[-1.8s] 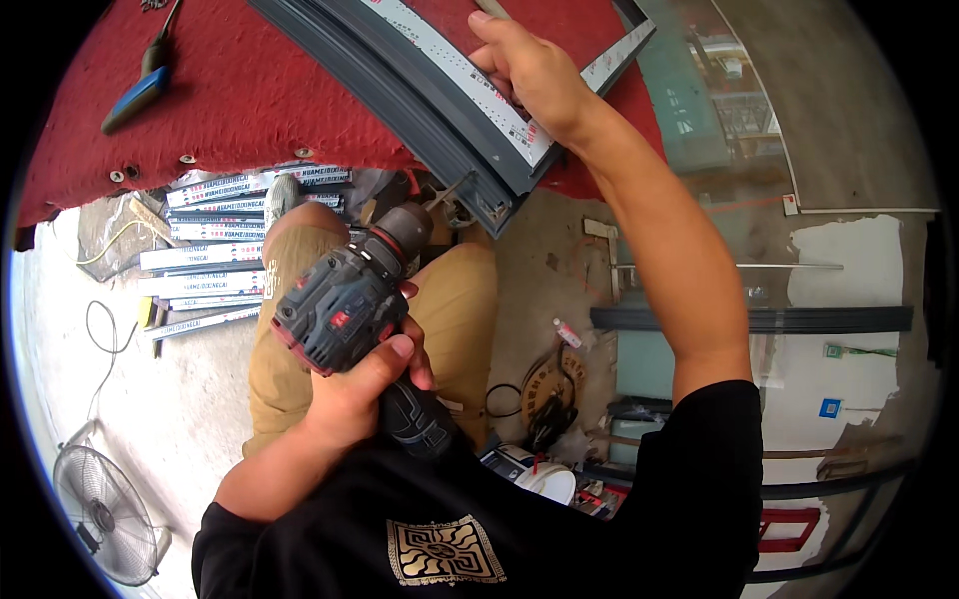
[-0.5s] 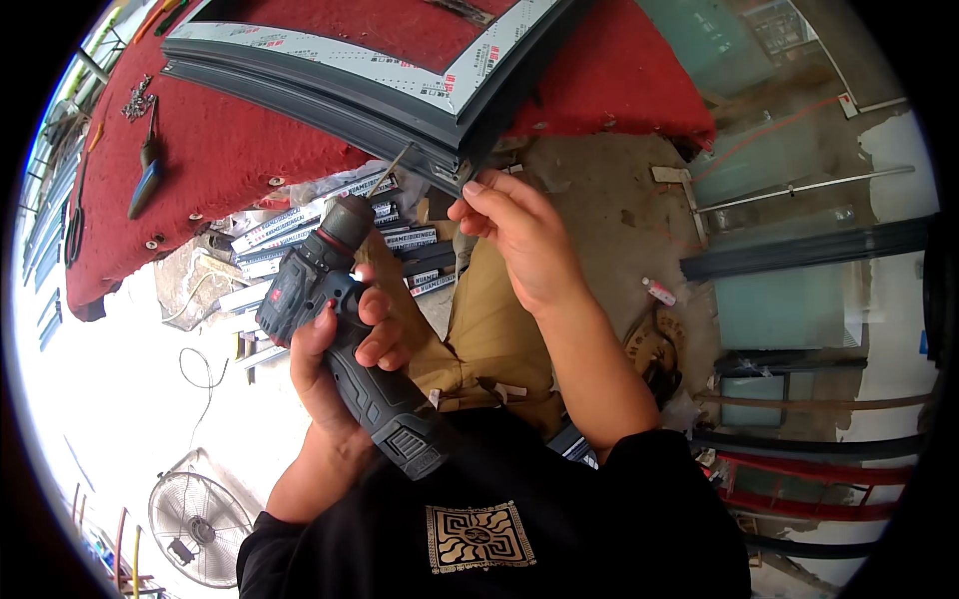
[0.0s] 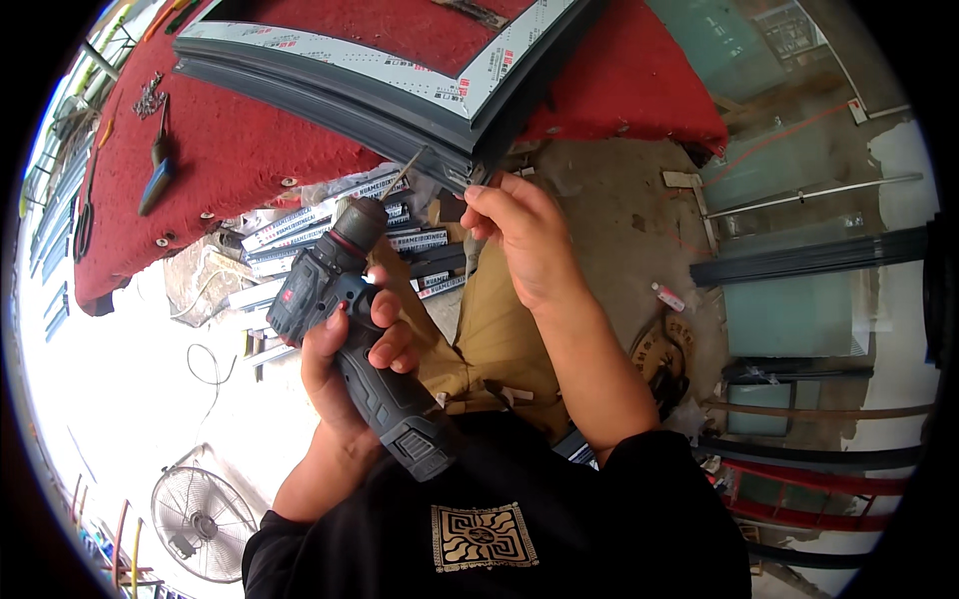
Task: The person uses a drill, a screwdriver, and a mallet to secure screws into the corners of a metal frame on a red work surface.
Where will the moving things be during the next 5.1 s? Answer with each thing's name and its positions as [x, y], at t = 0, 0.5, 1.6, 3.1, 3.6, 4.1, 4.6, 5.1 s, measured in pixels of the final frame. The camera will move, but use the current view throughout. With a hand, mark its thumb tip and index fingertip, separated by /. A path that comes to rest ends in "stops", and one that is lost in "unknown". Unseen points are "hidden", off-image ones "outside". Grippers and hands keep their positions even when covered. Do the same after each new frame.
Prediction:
dark grey and red cordless drill: [342, 307] [329, 351] [300, 375] [233, 143] [244, 137] stops
black rubber mallet with wooden handle: [468, 9] [468, 9] [468, 9] outside outside [555, 21] [557, 1] outside
left hand: [332, 310]/[375, 267] [332, 387]/[367, 315] [362, 408]/[335, 329] [249, 172]/[214, 120] [241, 160]/[212, 132] [244, 172]/[211, 134] stops
right hand: [475, 183]/[467, 200] [477, 185]/[466, 207] [410, 317]/[416, 311] outside outside [608, 67]/outside [586, 52]/outside [579, 43]/outside

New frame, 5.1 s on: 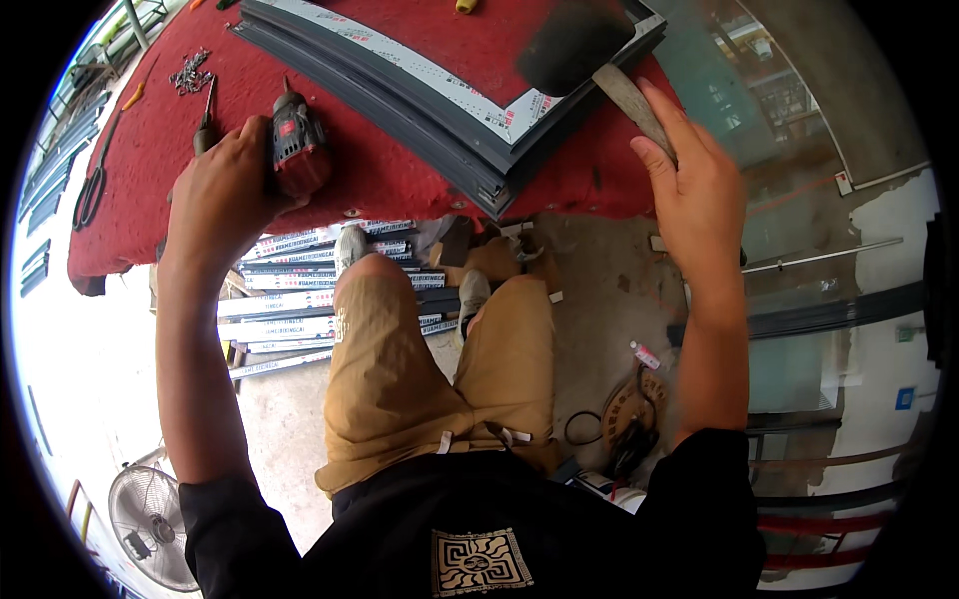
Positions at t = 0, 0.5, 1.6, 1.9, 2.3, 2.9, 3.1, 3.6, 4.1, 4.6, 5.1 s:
dark grey and red cordless drill: [297, 147] [294, 146] [294, 145] [292, 146] [291, 147] [285, 149] [284, 148] [279, 151] [265, 214] [378, 401] [357, 411]
black rubber mallet with wooden handle: [611, 79] [654, 87] [662, 102] [630, 102] [596, 107] [679, 111] [660, 124] [639, 119] stops
left hand: [290, 185]/[262, 142] [288, 192]/[261, 142] [285, 191]/[259, 144] [282, 192]/[262, 139] [283, 191]/[259, 144] [282, 192]/[260, 136] [280, 192]/[262, 134] [278, 196]/[260, 135] [299, 263]/[258, 184] [392, 431]/[352, 362] [386, 432]/[342, 379]
right hand: [637, 139]/[642, 89] [659, 160]/[682, 105] [668, 168]/[694, 120] [649, 169]/[669, 116] [624, 168]/[633, 111] [672, 115]/[666, 104] [649, 110]/[645, 114] [656, 100]/[664, 104] [632, 194]/[643, 188] [466, 348]/[473, 342] [457, 347]/[464, 338]

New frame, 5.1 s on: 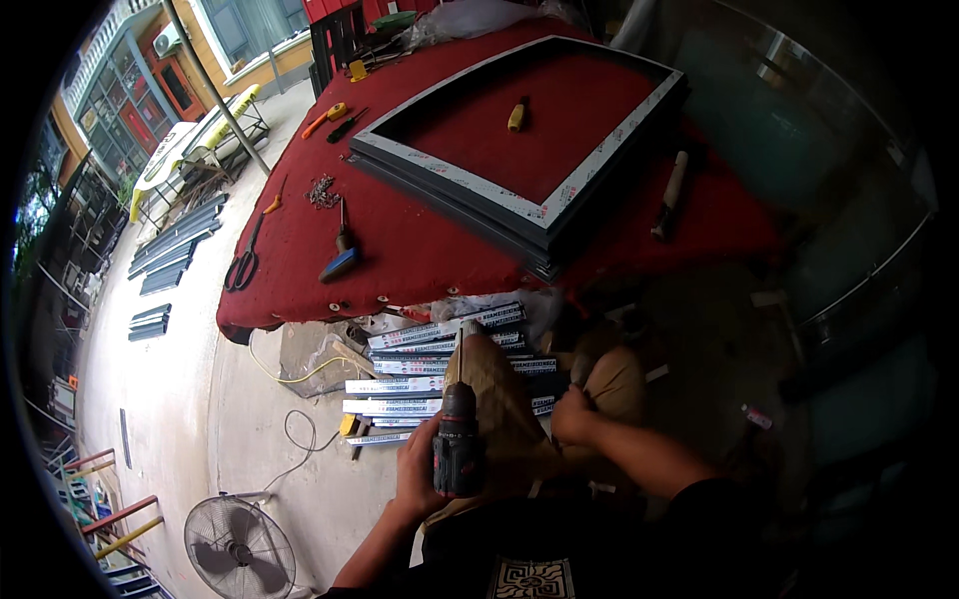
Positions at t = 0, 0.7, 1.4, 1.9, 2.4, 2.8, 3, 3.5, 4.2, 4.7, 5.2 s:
dark grey and red cordless drill: [457, 442] [457, 432] [473, 399] [562, 384] [548, 140] [501, 153] [502, 149] [491, 158] [483, 161] [502, 163] [527, 160]
left hand: [480, 462]/[448, 415] [477, 452]/[446, 406] [511, 443]/[457, 375] [529, 431]/[511, 349] [439, 253]/[439, 226] [444, 233]/[441, 223] [432, 234]/[435, 228] [560, 375]/[561, 366] [562, 348]/[566, 354] [572, 356]/[572, 360] [390, 258]/[405, 251]
right hand: [563, 416]/[570, 409] [562, 408]/[566, 403] [491, 461]/[476, 374] [524, 413]/[517, 388] [566, 168]/[578, 121] [538, 147]/[523, 123] [537, 142]/[527, 129] [518, 142]/[519, 145] [509, 145]/[510, 150] [532, 140]/[522, 135] [562, 151]/[538, 128]

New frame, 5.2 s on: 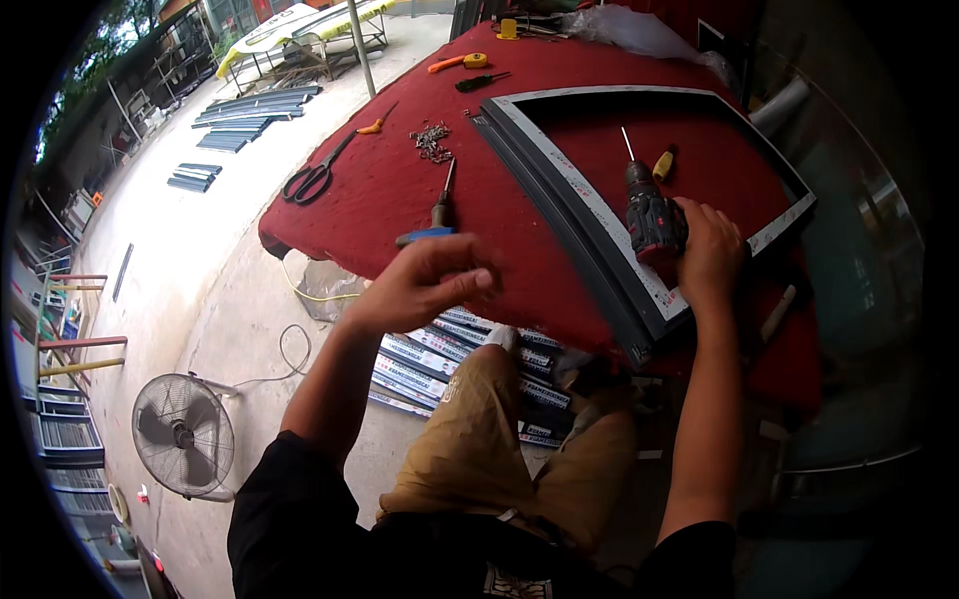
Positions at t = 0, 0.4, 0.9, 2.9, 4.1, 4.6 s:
dark grey and red cordless drill: [655, 222] [658, 227] [664, 227] [595, 508] [603, 513] [647, 494]
small silver screw: hidden hidden hidden hidden [569, 410] [602, 358]
left hand: [487, 270]/[503, 265] [408, 151]/[411, 142] [418, 156]/[419, 151] [527, 375]/[547, 381] [565, 401]/[575, 405] [613, 389]/[617, 362]
right hand: [692, 231]/[682, 197] [687, 237]/[677, 199] [685, 235]/[684, 200] [597, 499]/[585, 485] [564, 519]/[576, 506] [606, 498]/[621, 480]

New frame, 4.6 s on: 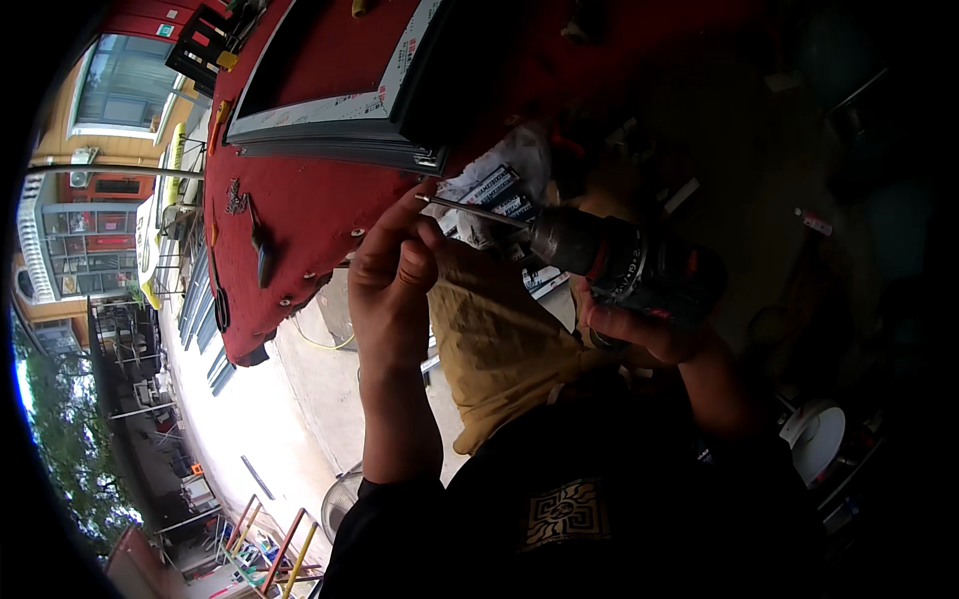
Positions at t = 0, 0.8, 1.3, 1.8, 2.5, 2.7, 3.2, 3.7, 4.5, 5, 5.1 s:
dark grey and red cordless drill: [637, 270] [598, 159] [589, 148] [600, 154] [602, 159] [602, 162] [642, 169] [689, 236] [609, 314] [599, 327] [593, 326]
small silver screw: [421, 198] [423, 106] [412, 114] [418, 116] hidden hidden hidden hidden hidden hidden hidden
left hand: [403, 233]/[418, 192] [395, 29]/[381, 73] [398, 36]/[393, 68] [406, 33]/[400, 65] [408, 32]/[400, 67] [410, 28]/[401, 65] [414, 29]/[405, 56] [315, 150]/[343, 149] [446, 326]/[429, 309] [426, 329]/[429, 317] [425, 326]/[429, 313]
right hand: [590, 312]/[585, 281] [572, 213]/[581, 143] [573, 205]/[573, 145] [584, 217]/[579, 150] [590, 218]/[574, 136] [597, 206]/[579, 128] [635, 195]/[622, 136] [633, 280]/[644, 257] [581, 354]/[585, 334] [571, 368]/[570, 351] [565, 364]/[565, 348]

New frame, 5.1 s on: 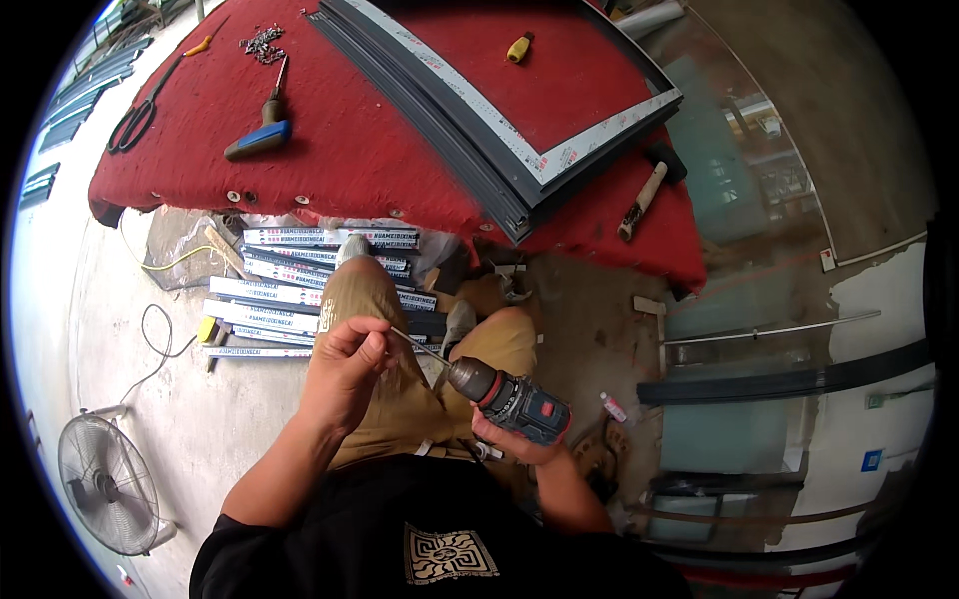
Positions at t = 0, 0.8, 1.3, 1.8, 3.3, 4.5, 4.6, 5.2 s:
dark grey and red cordless drill: [514, 403] [525, 404] [523, 405] [518, 399] [380, 286] [396, 270] stops
small silver screw: [391, 328] [393, 325] [400, 327] [415, 262] [508, 190] [520, 179] stops
left hand: [373, 331]/[380, 322] [379, 315]/[393, 311] [392, 322]/[405, 319] [436, 348]/[437, 286] [414, 317]/[415, 286] [432, 302]/[429, 291] [433, 304]/[430, 294] [444, 302]/[438, 283]
right hand: [474, 423]/[479, 411] [478, 422]/[484, 401] [476, 424]/[477, 404] [460, 420]/[466, 382] [557, 92]/[547, 98] [541, 102]/[542, 119] stops

